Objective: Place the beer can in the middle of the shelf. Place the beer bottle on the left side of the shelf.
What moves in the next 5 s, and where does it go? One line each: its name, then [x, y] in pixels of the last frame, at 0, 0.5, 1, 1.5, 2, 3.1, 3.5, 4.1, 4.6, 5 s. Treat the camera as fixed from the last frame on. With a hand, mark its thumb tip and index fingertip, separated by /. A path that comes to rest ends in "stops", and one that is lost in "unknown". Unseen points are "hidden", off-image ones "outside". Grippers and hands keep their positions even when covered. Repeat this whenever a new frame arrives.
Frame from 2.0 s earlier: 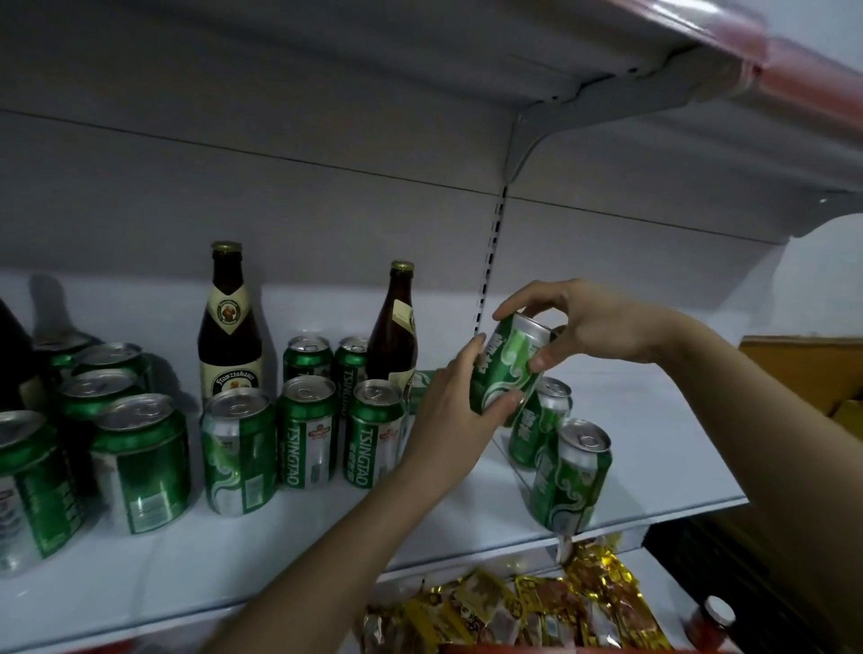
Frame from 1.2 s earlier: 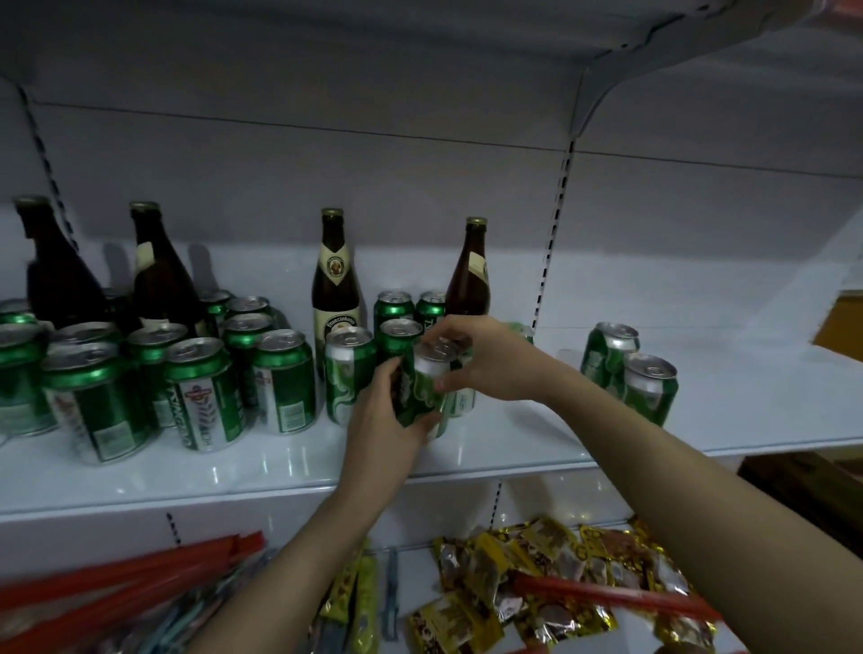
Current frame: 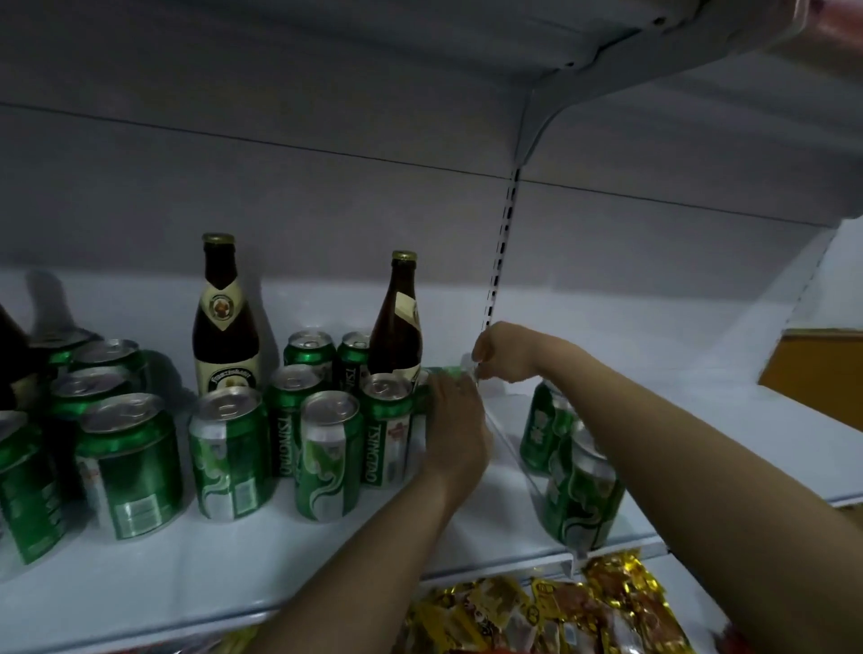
green and silver Sprite can: [440, 386] [464, 384] [489, 347] [495, 365] [456, 436] [450, 440] stops
brown Franziskaner beer bottle: [396, 330] [396, 330] [396, 330] [396, 330] [396, 330] [403, 327] [405, 249] [274, 266] outside outside
left hand: [467, 410]/[457, 365] [465, 406]/[467, 365] [497, 372]/[466, 339] [506, 400]/[470, 348] [449, 445]/[445, 371] [415, 289]/[402, 284] [387, 175]/[385, 173] [292, 181]/[257, 181] outside outside
right hand: [475, 368]/[478, 359] [499, 404]/[466, 371] [514, 353]/[495, 323] [491, 359]/[476, 313] [458, 402]/[443, 373] [397, 354]/[415, 324] [380, 299]/[425, 230] [276, 381]/[355, 324] outside outside

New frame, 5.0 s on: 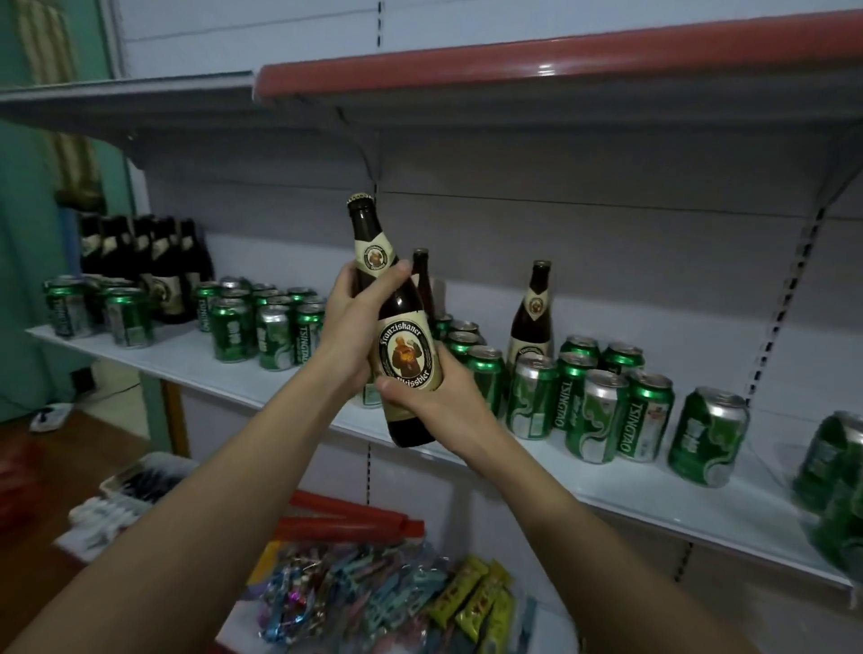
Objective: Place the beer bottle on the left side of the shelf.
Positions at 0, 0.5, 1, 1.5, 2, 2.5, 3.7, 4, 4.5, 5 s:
brown Franziskaner beer bottle: [394, 324] [319, 305] [263, 281] [228, 267] [178, 283] [154, 222] [146, 268] [145, 266] [162, 270] [162, 270]
left hand: [408, 267]/[394, 271] [313, 243]/[325, 267] [257, 223]/[278, 248] [219, 211]/[238, 236] [169, 220]/[200, 235] [148, 200]/[164, 199] [103, 303]/[126, 285] [104, 304]/[127, 285] [129, 236]/[142, 227] [230, 243]/[232, 237]
right hand: [376, 387]/[396, 355] [300, 326]/[310, 323] [244, 286]/[256, 292] [251, 234]/[247, 263] [158, 199]/[172, 218] [121, 164]/[132, 170] [116, 235]/[137, 244] [113, 238]/[136, 240] [167, 223]/[173, 234] [243, 236]/[238, 244]

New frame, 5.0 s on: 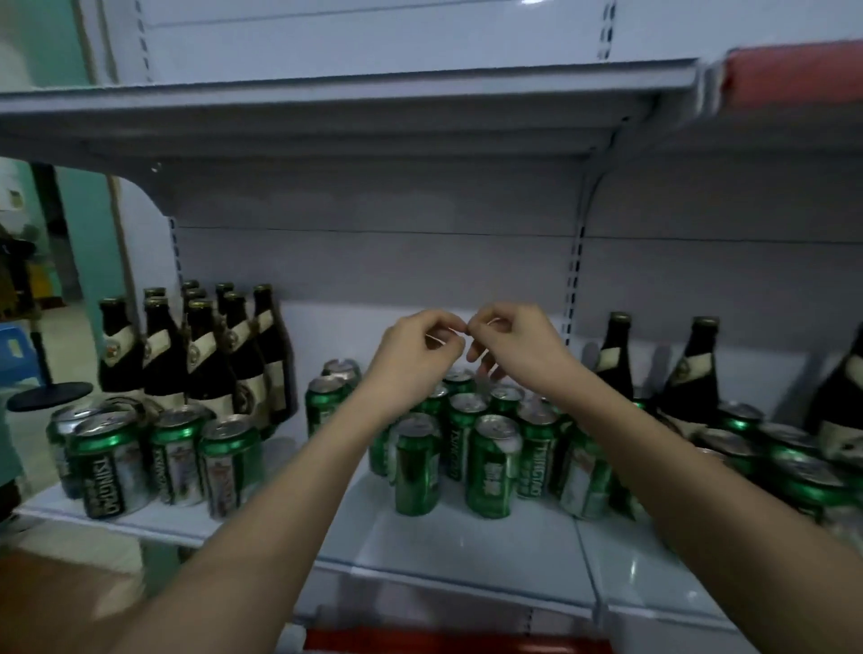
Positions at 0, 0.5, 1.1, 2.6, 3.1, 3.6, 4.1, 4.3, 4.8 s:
brown Franziskaner beer bottle: [614, 364] [614, 364] [613, 377] [474, 328] [345, 285] [296, 288] [301, 316] [304, 333] [304, 356]
left hand: [458, 339]/[471, 330] [591, 342]/[588, 329] [629, 344]/[625, 338] [470, 246]/[427, 252] [369, 235]/[324, 222] [327, 260]/[296, 236] [308, 300]/[293, 268] [307, 312]/[296, 283] [297, 335]/[292, 315]
right hand: [473, 324]/[466, 337] [636, 356]/[645, 353] [616, 379]/[621, 367] [501, 322]/[456, 365] [382, 230]/[379, 259] [285, 217]/[291, 219] [290, 264]/[297, 266] [295, 283]/[303, 281] [289, 311]/[298, 314]

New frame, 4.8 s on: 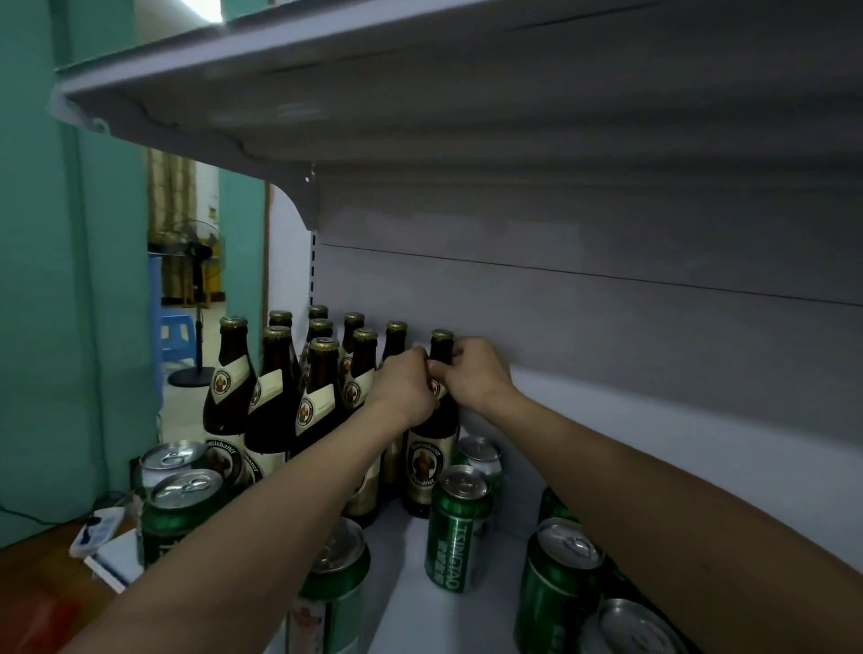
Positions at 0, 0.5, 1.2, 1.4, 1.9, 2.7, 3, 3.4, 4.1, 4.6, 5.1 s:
brown Franziskaner beer bottle: outside outside outside outside outside outside outside outside outside outside [581, 395]
left hand: [429, 397]/[425, 368] [441, 384]/[422, 361] [714, 387]/[686, 395] [836, 409]/[795, 410] outside outside outside outside outside outside/[820, 373] [645, 410]/[568, 295]
right hand: [423, 363]/[433, 369] [446, 359]/[459, 374] [731, 379]/[759, 423] outside outside outside outside outside outside outside/[835, 489] [614, 245]/[584, 265]

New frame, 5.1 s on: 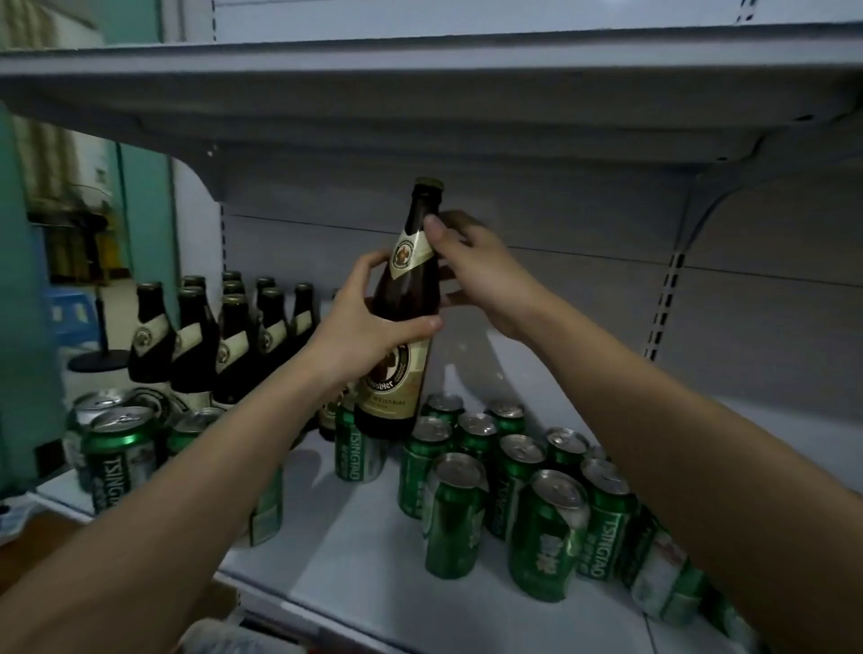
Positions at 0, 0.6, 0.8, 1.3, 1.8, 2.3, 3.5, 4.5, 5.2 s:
brown Franziskaner beer bottle: [402, 313] [312, 337] [311, 356] [314, 381] stops
brown Franziskaner beer bottle: outside outside outside outside outside outside outside [855, 403] [498, 337]
left hand: [444, 321]/[404, 251] [326, 345]/[305, 294] [317, 363]/[301, 327] [315, 377]/[310, 348] [396, 332]/[390, 329] [613, 353]/[591, 352] outside [850, 311]/[786, 321] [549, 316]/[483, 266]
right hand: [426, 217]/[418, 231] [316, 267]/[326, 263] [308, 298]/[315, 292] [303, 331]/[318, 323] [403, 309]/[408, 326] [640, 354]/[648, 374] outside outside [550, 318]/[523, 350]

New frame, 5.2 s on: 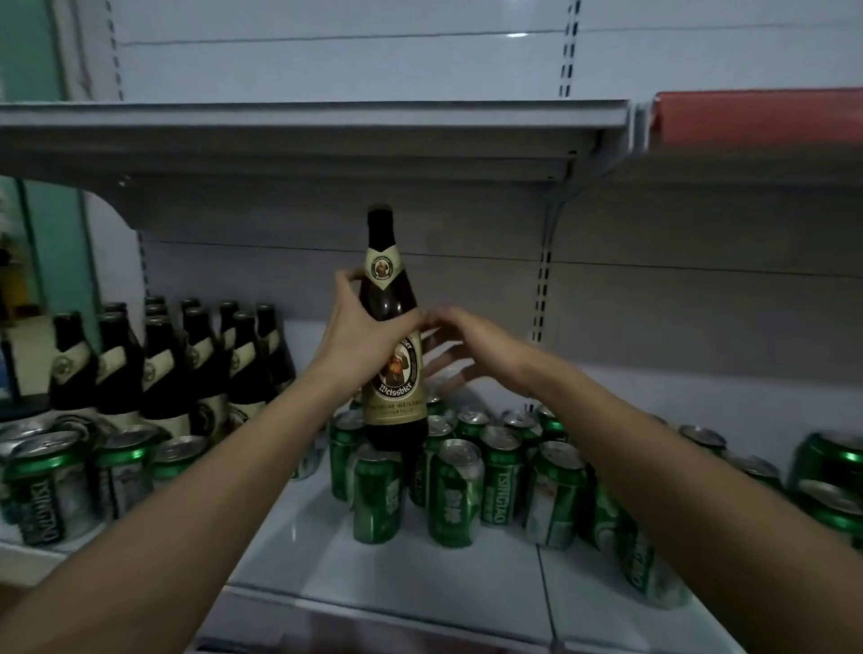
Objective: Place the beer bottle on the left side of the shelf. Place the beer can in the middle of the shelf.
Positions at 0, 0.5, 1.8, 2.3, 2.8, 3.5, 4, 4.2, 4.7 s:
brown Franziskaner beer bottle: [391, 330] [249, 322] [213, 407] stops
green Tsingtao beer can: [290, 436] [290, 436] [290, 436] [290, 433] [292, 435] [387, 376] [509, 523] [522, 528] [520, 520]
left hand: [426, 308]/[372, 273] [290, 315]/[243, 259] [227, 411]/[192, 366] [290, 410]/[270, 379] [298, 428]/[274, 409] [395, 360]/[372, 324] [509, 516]/[505, 467] [517, 525]/[511, 472] [496, 525]/[489, 491]
right hand: [428, 310]/[413, 339] [252, 218]/[255, 214] [185, 339]/[212, 325] [285, 363]/[304, 367] [288, 421]/[300, 411] [402, 337]/[408, 326] [522, 492]/[530, 469] [529, 499]/[540, 472] [527, 519]/[555, 478]

